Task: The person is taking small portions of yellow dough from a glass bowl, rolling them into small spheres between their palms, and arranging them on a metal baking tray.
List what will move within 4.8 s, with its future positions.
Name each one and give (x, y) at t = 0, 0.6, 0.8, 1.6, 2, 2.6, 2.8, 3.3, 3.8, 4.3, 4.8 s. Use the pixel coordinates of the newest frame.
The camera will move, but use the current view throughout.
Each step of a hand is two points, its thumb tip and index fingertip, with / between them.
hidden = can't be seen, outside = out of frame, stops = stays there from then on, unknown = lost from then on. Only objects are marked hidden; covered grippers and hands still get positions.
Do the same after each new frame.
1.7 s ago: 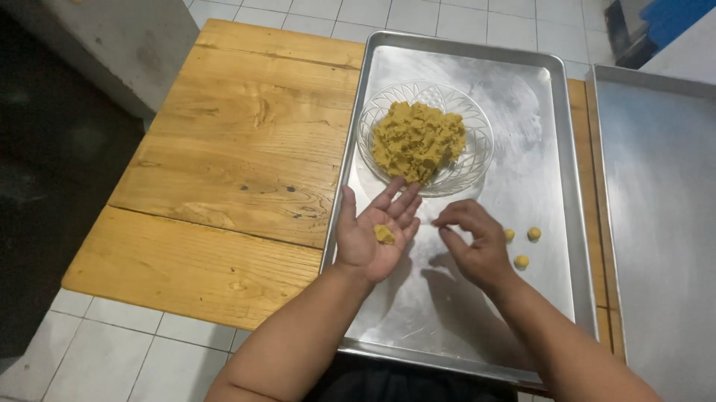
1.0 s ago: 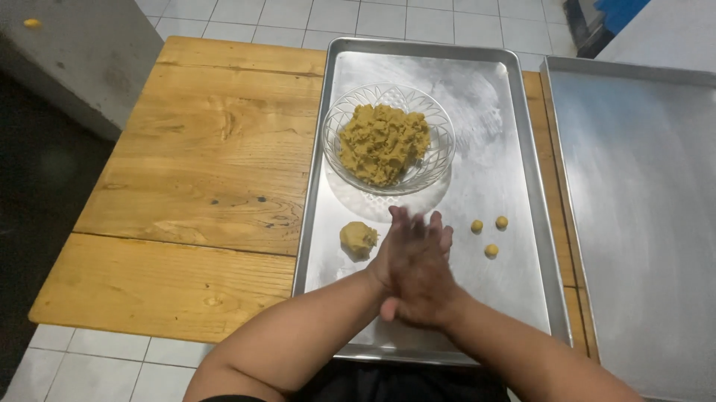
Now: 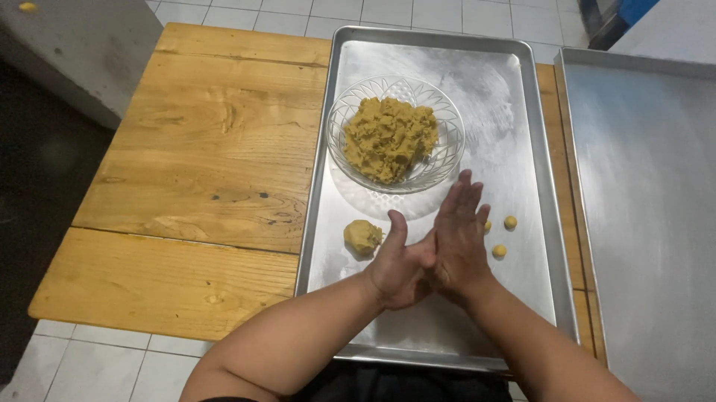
small yellow dough ball: hidden hidden hidden (437, 258) (432, 269) (428, 271) (426, 272) hidden hidden hidden hidden
left hand: (377, 202)/(466, 207) (378, 207)/(456, 206) (379, 206)/(459, 204) (382, 206)/(466, 210) (378, 204)/(459, 215) (394, 212)/(461, 211) (378, 209)/(445, 198) (385, 209)/(467, 214) (401, 199)/(459, 200) (387, 205)/(459, 205) (380, 205)/(470, 209)
right hand: (418, 264)/(455, 185) (373, 339)/(396, 238) (422, 248)/(464, 185) (417, 267)/(460, 187) (441, 262)/(450, 186) (383, 313)/(409, 217) (405, 265)/(442, 202) (420, 263)/(457, 184) (385, 296)/(415, 208) (416, 297)/(424, 202) (410, 253)/(449, 193)

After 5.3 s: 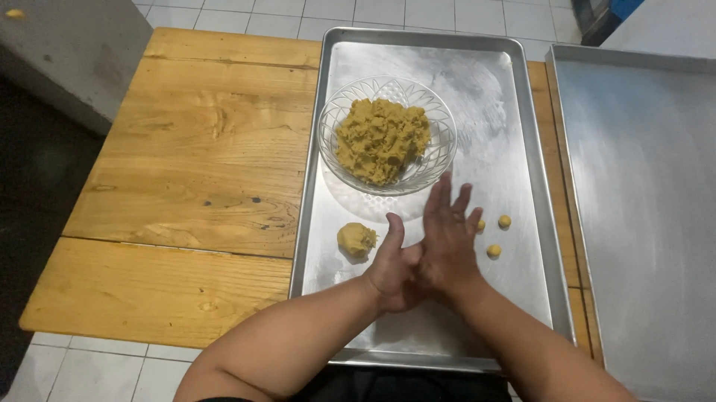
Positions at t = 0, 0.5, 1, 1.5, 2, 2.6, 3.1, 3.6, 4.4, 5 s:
small yellow dough ball: (493, 250) (493, 250) (493, 250) (493, 244) (500, 244) (373, 234) (355, 224) (361, 227) hidden hidden
left hand: (380, 212)/(462, 225) (384, 213)/(438, 224) (424, 226)/(458, 242) (445, 237)/(455, 242) (445, 238)/(454, 241) (359, 184)/(410, 191) (316, 175)/(391, 173) (326, 177)/(391, 172) (379, 205)/(440, 211) (376, 212)/(467, 222)
right hand: (402, 256)/(437, 186) (407, 304)/(396, 266) (496, 268)/(498, 257) (495, 262)/(488, 251) (501, 251)/(492, 239) (436, 207)/(431, 200) (360, 245)/(362, 242) (409, 231)/(404, 230) (388, 267)/(390, 214) (417, 265)/(446, 191)

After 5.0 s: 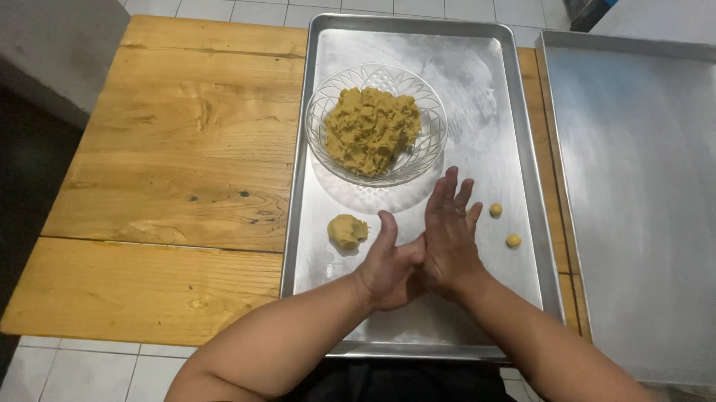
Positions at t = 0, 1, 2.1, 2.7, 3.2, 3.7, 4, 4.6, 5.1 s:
left hand: (368, 205)/(461, 213) (372, 205)/(438, 217) (378, 208)/(459, 225) (376, 216)/(453, 238) (395, 205)/(452, 208) (377, 218)/(452, 229) (383, 208)/(459, 239) (386, 204)/(433, 230) (368, 187)/(385, 182)
right hand: (410, 258)/(439, 182) (372, 340)/(381, 252) (365, 324)/(380, 235) (399, 272)/(431, 193) (376, 303)/(394, 213) (374, 345)/(373, 252) (375, 312)/(391, 220) (425, 297)/(404, 279) (485, 281)/(476, 268)

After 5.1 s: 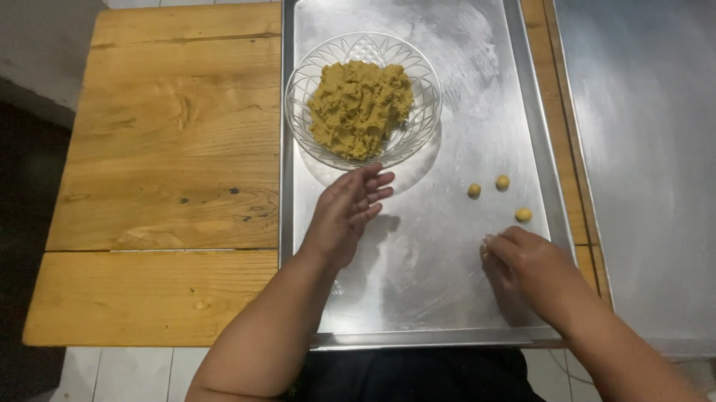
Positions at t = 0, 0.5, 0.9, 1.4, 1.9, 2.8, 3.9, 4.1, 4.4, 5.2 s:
small yellow dough ball: hidden hidden hidden hidden (397, 260) hidden hidden (412, 267) stops
left hand: (358, 173)/(378, 164) (295, 163)/(307, 157) (306, 163)/(316, 157) (310, 163)/(321, 158) (384, 196)/(400, 193) (369, 197)/(444, 202) (390, 240)/(450, 240) (365, 206)/(450, 218) (375, 213)/(453, 224) (363, 199)/(447, 213)
right hand: (494, 262)/(484, 248) (383, 237)/(376, 215) (354, 226)/(360, 221) (364, 223)/(369, 227) (424, 274)/(396, 256) (372, 299)/(376, 211) (365, 326)/(380, 230) (385, 294)/(414, 203) (372, 324)/(385, 231) (387, 297)/(408, 205)

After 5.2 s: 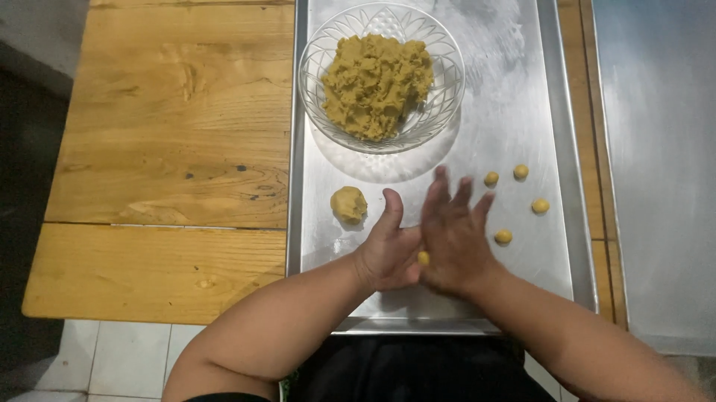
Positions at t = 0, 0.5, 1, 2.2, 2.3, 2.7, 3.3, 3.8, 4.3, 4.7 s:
small yellow dough ball: (491, 179) (491, 179) (491, 179) (491, 179) (491, 179) (491, 179) (433, 212) (329, 188) (333, 188) (347, 193)
small yellow dough ball: (424, 258) (424, 250) hidden hidden hidden hidden (514, 211) stops
left hand: (379, 183)/(463, 201) (383, 188)/(481, 218) (391, 178)/(481, 216) (381, 183)/(446, 197) (384, 184)/(449, 198) (381, 179)/(437, 185) (380, 178)/(433, 191) (297, 142)/(349, 136) (311, 142)/(357, 136) (327, 147)/(374, 143)
right hand: (398, 285)/(425, 191) (395, 272)/(436, 172) (377, 319)/(393, 219) (439, 273)/(418, 254) (449, 269)/(432, 252) (503, 223)/(499, 206) (431, 219)/(437, 208) (394, 210)/(391, 197) (363, 209)/(362, 206) (388, 220)/(389, 216)

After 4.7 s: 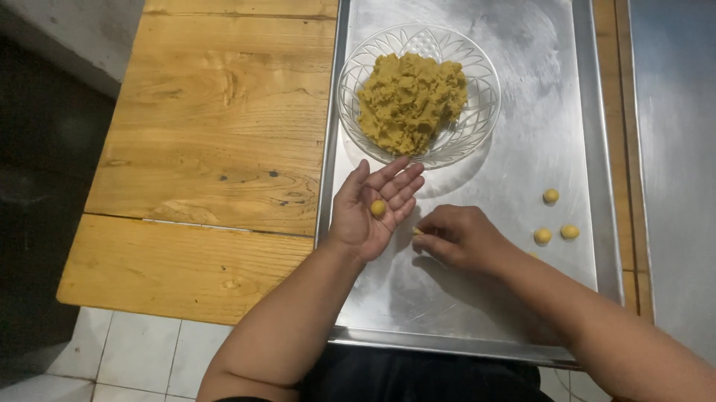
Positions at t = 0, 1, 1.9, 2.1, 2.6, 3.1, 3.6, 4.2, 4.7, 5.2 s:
small yellow dough ball: (378, 208) (432, 239) (399, 217) (392, 213) (382, 210) hidden hidden hidden hidden hidden
left hand: (362, 162)/(407, 160) (436, 197)/(462, 203) (422, 193)/(443, 184) (366, 169)/(417, 160) (339, 167)/(410, 154) (380, 193)/(466, 193) (407, 200)/(494, 225) (406, 210)/(499, 225) (402, 216)/(477, 216) (407, 192)/(491, 215)
right hand: (417, 236)/(417, 232) (444, 243)/(436, 235) (438, 234)/(436, 225) (448, 220)/(443, 212) (393, 222)/(389, 214) (406, 316)/(398, 209) (411, 317)/(425, 228) (412, 263)/(449, 195) (397, 337)/(413, 244) (423, 307)/(437, 210)

